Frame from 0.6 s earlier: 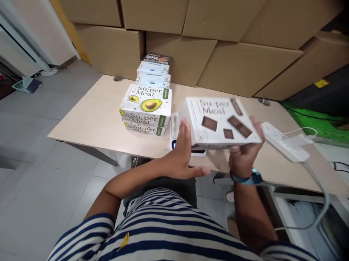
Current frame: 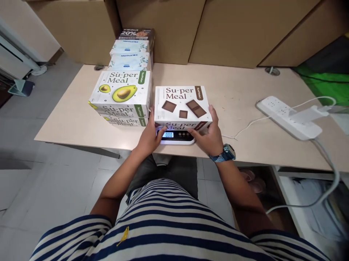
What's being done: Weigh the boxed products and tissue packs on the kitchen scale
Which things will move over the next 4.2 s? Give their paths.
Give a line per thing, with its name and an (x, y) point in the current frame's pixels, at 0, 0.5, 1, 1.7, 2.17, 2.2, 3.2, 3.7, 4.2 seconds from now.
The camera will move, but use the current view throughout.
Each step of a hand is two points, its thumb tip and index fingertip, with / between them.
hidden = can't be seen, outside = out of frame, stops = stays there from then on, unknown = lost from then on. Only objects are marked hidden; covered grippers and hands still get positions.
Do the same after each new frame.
right hand: (187, 132)/(208, 105) (195, 132)/(223, 102) (198, 130)/(221, 102) (198, 131)/(219, 102) (211, 128)/(208, 103) (210, 129)/(206, 104) (208, 125)/(205, 105) (208, 125)/(205, 105) (211, 124)/(204, 106)

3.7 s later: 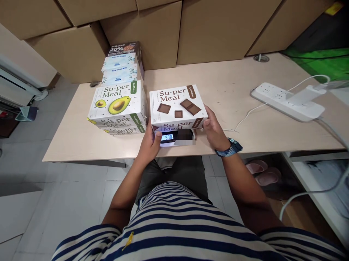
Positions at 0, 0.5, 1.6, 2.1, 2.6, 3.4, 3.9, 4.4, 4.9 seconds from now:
chocolate Su-per Meal box: (178, 107) (178, 107) (178, 107) (214, 95) (216, 78) (199, 62) (203, 63) stops
avocado Su-per Meal box: (117, 103) (117, 103) (117, 103) (117, 103) (117, 103) (117, 103) (115, 102) (174, 105) (175, 106)
left hand: (160, 132)/(156, 113) (161, 132)/(154, 113) (160, 132)/(154, 114) (208, 139)/(185, 98) (219, 95)/(205, 82) (120, 152)/(114, 141) (75, 134)/(81, 109) (143, 137)/(149, 111) (155, 165)/(147, 130)
right hand: (205, 122)/(199, 103) (207, 121)/(199, 104) (209, 119)/(199, 104) (231, 113)/(239, 93) (214, 99)/(226, 76) (188, 69)/(190, 60) (141, 120)/(145, 85) (196, 124)/(199, 92) (196, 133)/(214, 100)

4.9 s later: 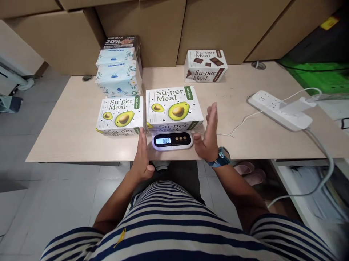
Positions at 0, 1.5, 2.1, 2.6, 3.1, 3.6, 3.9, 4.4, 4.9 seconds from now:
avocado Su-per Meal box: (174, 108) (174, 108) (174, 108) (174, 108) (174, 108) (180, 98) outside (205, 47) (202, 45)
left hand: (152, 172)/(144, 134) (145, 163)/(142, 133) (145, 164)/(143, 133) (145, 171)/(131, 130) (109, 157)/(108, 120) (162, 124)/(154, 98) outside (197, 44)/(192, 43) (196, 62)/(199, 48)
right hand: (195, 139)/(215, 106) (206, 144)/(206, 114) (206, 145)/(208, 114) (212, 132)/(220, 109) (255, 111)/(250, 98) (206, 104)/(202, 85) (229, 44)/outside (212, 58)/(218, 39) (203, 57)/(202, 46)

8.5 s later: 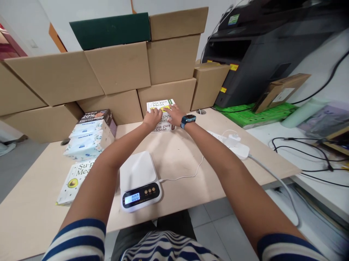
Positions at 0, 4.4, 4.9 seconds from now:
left hand: (155, 122)/(160, 111) (141, 102)/(160, 111) unknown
right hand: (168, 121)/(162, 109) (178, 96)/(162, 103) (177, 99)/(162, 104)

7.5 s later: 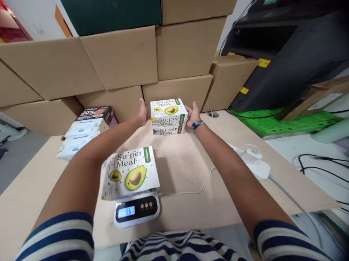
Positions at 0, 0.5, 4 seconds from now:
pale blue tissue pack: (78, 146) (78, 146) (97, 159)
left hand: (141, 98)/(157, 103) (25, 217)/(70, 151) (46, 204)/(80, 165)

